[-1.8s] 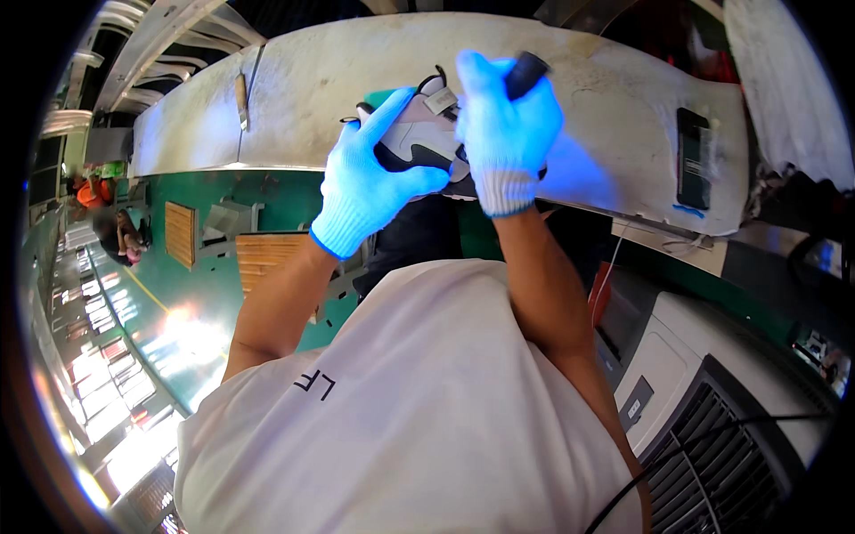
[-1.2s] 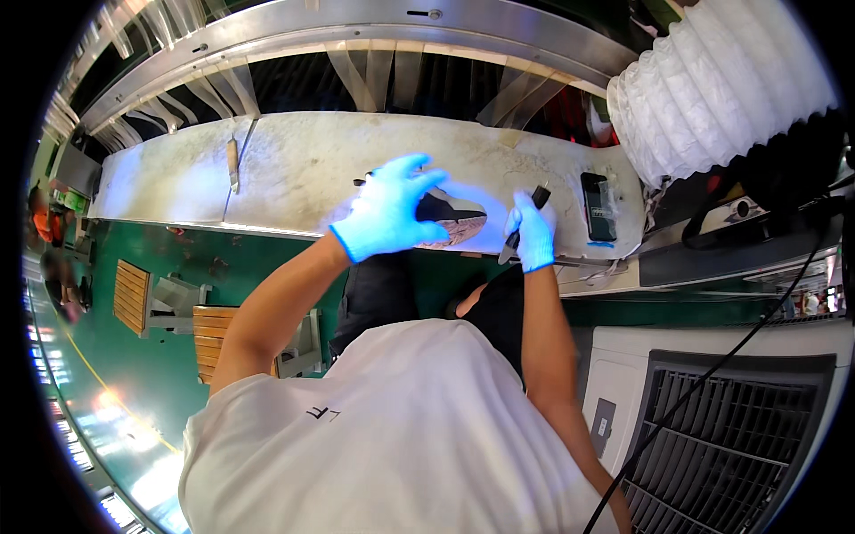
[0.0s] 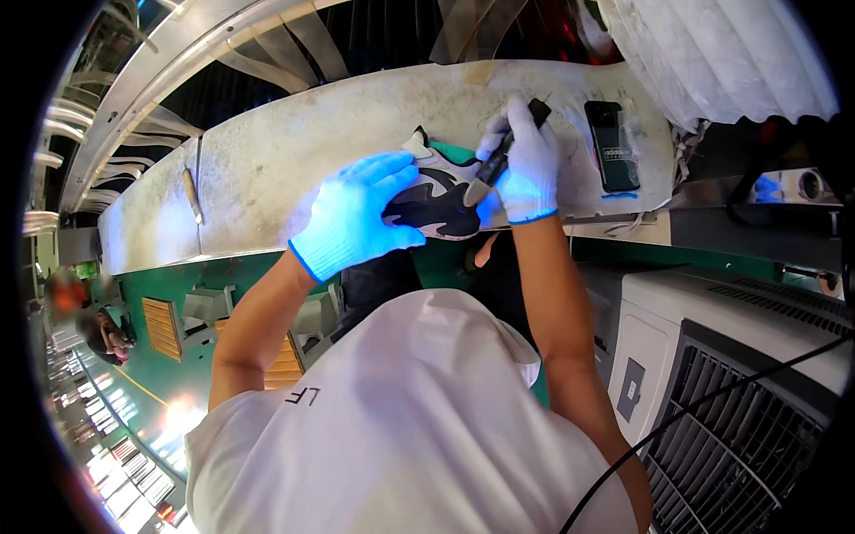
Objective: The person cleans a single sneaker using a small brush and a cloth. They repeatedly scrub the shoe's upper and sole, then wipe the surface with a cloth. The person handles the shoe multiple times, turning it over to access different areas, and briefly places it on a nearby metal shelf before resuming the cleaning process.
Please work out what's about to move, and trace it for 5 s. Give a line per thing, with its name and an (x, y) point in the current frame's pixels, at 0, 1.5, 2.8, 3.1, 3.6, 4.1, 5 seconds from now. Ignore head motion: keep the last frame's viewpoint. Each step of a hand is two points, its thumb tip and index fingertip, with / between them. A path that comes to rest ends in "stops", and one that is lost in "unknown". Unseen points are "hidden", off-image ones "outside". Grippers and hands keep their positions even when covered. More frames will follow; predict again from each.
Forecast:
white and black sneaker on green last: (425, 191) (417, 196) (418, 205) (416, 204) (412, 197) (414, 203) (415, 231)
black-handled scraper tool: (505, 151) (483, 164) (509, 217) (483, 225) (471, 191) (479, 214) (491, 205)
left hand: (416, 237)/(409, 171) (435, 234)/(418, 180) (427, 246)/(376, 144) (423, 248)/(378, 153) (424, 236)/(379, 147) (417, 248)/(373, 161) (410, 252)/(402, 211)
right hand: (512, 98)/(494, 127) (530, 109)/(501, 123) (530, 160)/(516, 190) (503, 168)/(490, 182) (458, 144)/(462, 157) (492, 156)/(485, 178) (490, 155)/(475, 171)

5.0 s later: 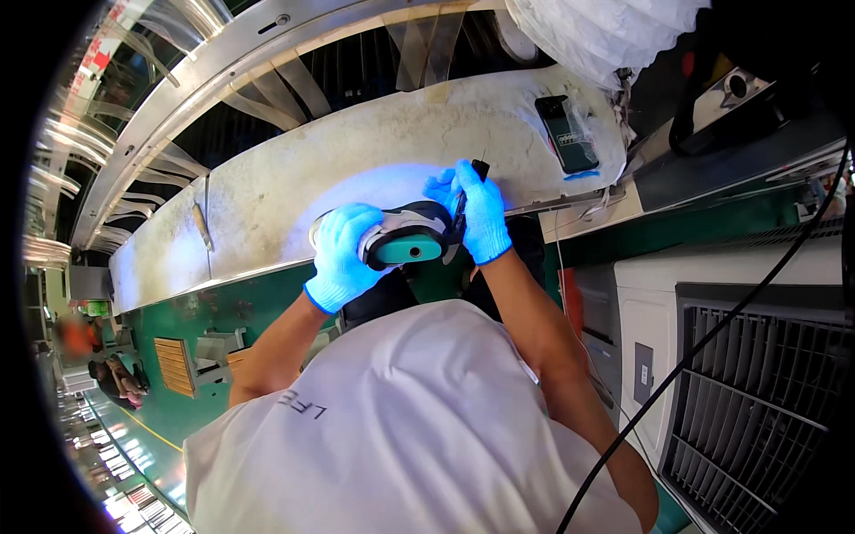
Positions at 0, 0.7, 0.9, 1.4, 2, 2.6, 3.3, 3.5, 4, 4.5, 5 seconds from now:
white and black sneaker on green last: (398, 235) (398, 255) (398, 251) (391, 246) (391, 206) (397, 155) (387, 151) (375, 141) (300, 252) (305, 239) (324, 224)
black-handled scraper tool: (464, 207) (433, 205) (442, 196) (397, 163) (489, 173) (457, 189) (467, 175) (497, 158) (501, 174) stops
left hand: (396, 256)/(382, 215) (396, 268)/(388, 246) (395, 266)/(390, 247) (390, 261)/(379, 237) (400, 225)/(369, 176) (390, 194)/(370, 137) (383, 183)/(366, 143) (378, 183)/(348, 141) (283, 255)/(295, 224) (323, 253)/(287, 224) (335, 249)/(290, 217)
right hand: (456, 162)/(445, 179) (405, 202)/(423, 212) (408, 191)/(413, 205) (371, 152)/(391, 170) (472, 134)/(472, 148) (428, 194)/(446, 188) (443, 182)/(465, 178) (468, 168)/(497, 154) (322, 309)/(310, 233) (326, 298)/(317, 220) (343, 287)/(342, 209)

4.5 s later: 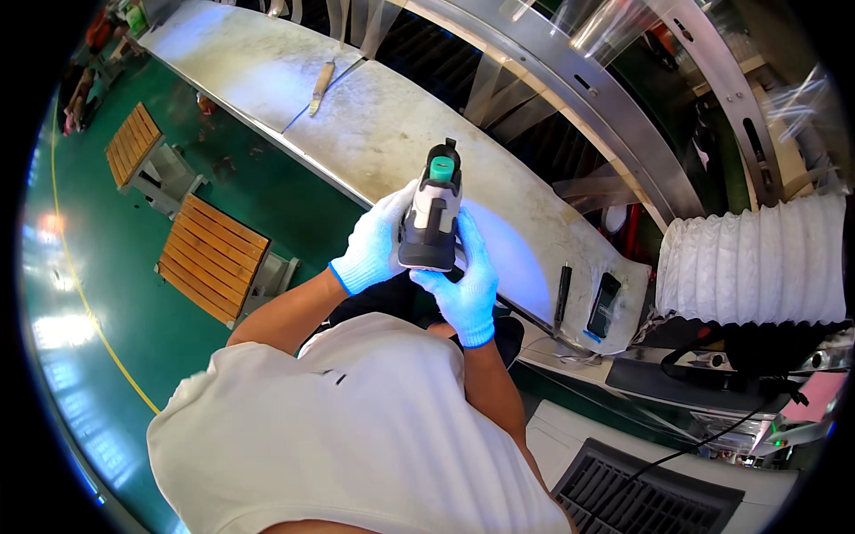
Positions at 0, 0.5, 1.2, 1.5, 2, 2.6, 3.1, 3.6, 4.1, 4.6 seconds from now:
white and black sneaker on green last: (433, 214) (460, 222) (490, 252) (483, 249) (485, 249) (492, 252) (532, 230) (767, 72) hidden hidden
left hand: (429, 235)/(424, 184) (438, 241)/(436, 185) (447, 253)/(463, 211) (423, 173)/(417, 154) (425, 183)/(421, 163) (426, 184)/(423, 165) (425, 182)/(421, 167) (424, 181)/(421, 171) (429, 182)/(423, 172) (413, 213)/(415, 201)
right hand: (409, 272)/(459, 214) (437, 279)/(480, 226) (472, 274)/(494, 263) (476, 275)/(494, 260) (485, 276)/(500, 261) (497, 276)/(503, 263) (544, 265)/(544, 251) (757, 88)/(769, 114) (525, 182)/(540, 164) (561, 265)/(572, 256)

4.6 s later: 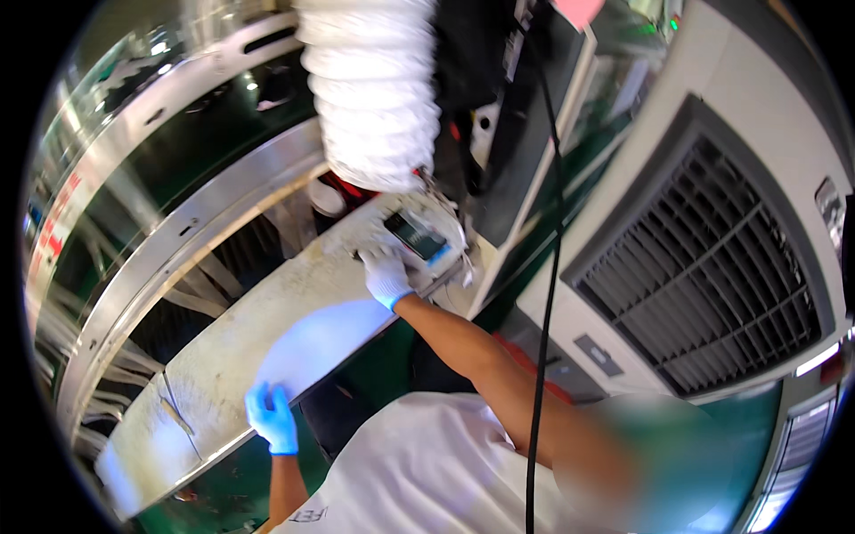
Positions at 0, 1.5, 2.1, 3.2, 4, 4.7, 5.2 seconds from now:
left hand: (280, 393)/(271, 388) (392, 391)/(386, 387) (377, 384)/(373, 379) (408, 423)/(407, 425) (318, 439)/(311, 434) (316, 402)/(317, 405) (335, 434)/(331, 429)
right hand: (366, 267)/(362, 253) (447, 360)/(446, 355) (441, 360)/(440, 363) (445, 378)/(448, 383) (417, 354)/(418, 346) (366, 370)/(365, 363) (383, 391)/(384, 383)

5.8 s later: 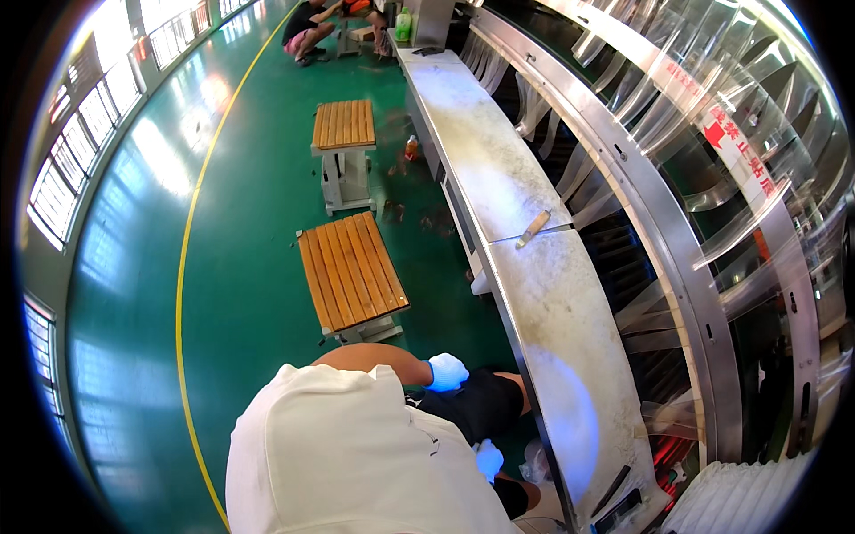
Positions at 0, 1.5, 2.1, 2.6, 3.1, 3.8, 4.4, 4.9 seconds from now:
left hand: (456, 387)/(454, 382) (423, 375)/(422, 375) (521, 396)/(524, 395) (558, 399)/(549, 389) (559, 404)/(550, 396) (586, 409)/(594, 400) (663, 414)/(673, 384) (670, 352)/(669, 335)
right hand: (473, 444)/(481, 448) (451, 435)/(454, 438) (648, 462)/(661, 461) (758, 361)/(776, 358) (729, 305)/(734, 303) (758, 389)/(762, 395) unknown

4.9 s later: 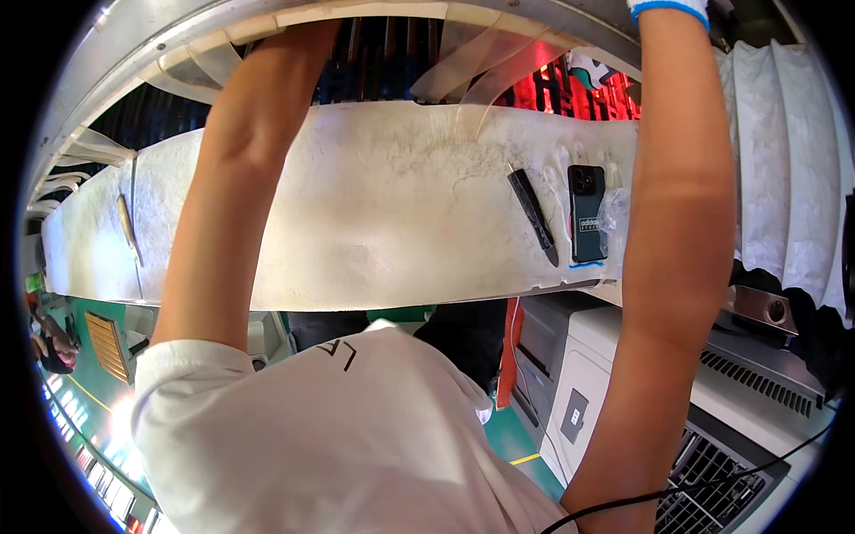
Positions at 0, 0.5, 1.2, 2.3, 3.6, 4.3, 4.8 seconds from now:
white sneaker upper on green last: (588, 69) hidden hidden (367, 260) (384, 320) (368, 242) (356, 271)
black shoe sole: hidden hidden hidden hidden (585, 87) (432, 235) (435, 250)
left hand: outside (351, 149)/(339, 127) (363, 269)/(357, 253) (403, 248)/(343, 180) (474, 252)/(519, 240) (388, 265)/(337, 205) (355, 340)/(356, 329)

